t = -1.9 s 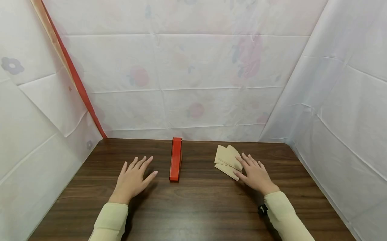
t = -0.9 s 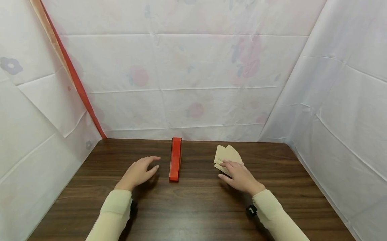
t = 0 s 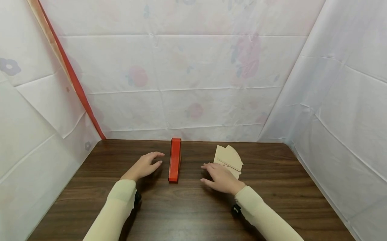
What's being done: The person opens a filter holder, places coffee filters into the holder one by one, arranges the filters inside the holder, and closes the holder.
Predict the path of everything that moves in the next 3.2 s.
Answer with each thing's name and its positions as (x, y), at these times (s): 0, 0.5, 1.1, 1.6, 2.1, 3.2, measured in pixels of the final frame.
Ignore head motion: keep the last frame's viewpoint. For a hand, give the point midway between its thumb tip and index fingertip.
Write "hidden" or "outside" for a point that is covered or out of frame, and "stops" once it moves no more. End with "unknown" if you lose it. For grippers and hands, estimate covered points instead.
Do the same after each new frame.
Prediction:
left hand: (157, 159) (159, 156) (162, 154) (166, 149) stops
right hand: (196, 174) (187, 172) (178, 173) (174, 170) (171, 173) (169, 172)

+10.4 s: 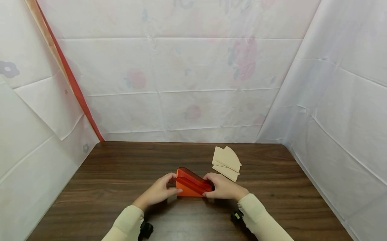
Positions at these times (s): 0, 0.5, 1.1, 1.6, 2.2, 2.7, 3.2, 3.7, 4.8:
right hand: (198, 190) (196, 190) (192, 185) (186, 180) (179, 178) (176, 177) (176, 176) (177, 176) (191, 172)

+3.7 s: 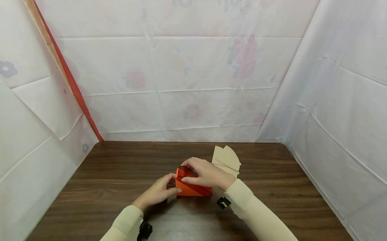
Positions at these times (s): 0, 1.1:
right hand: (177, 175) (191, 172)

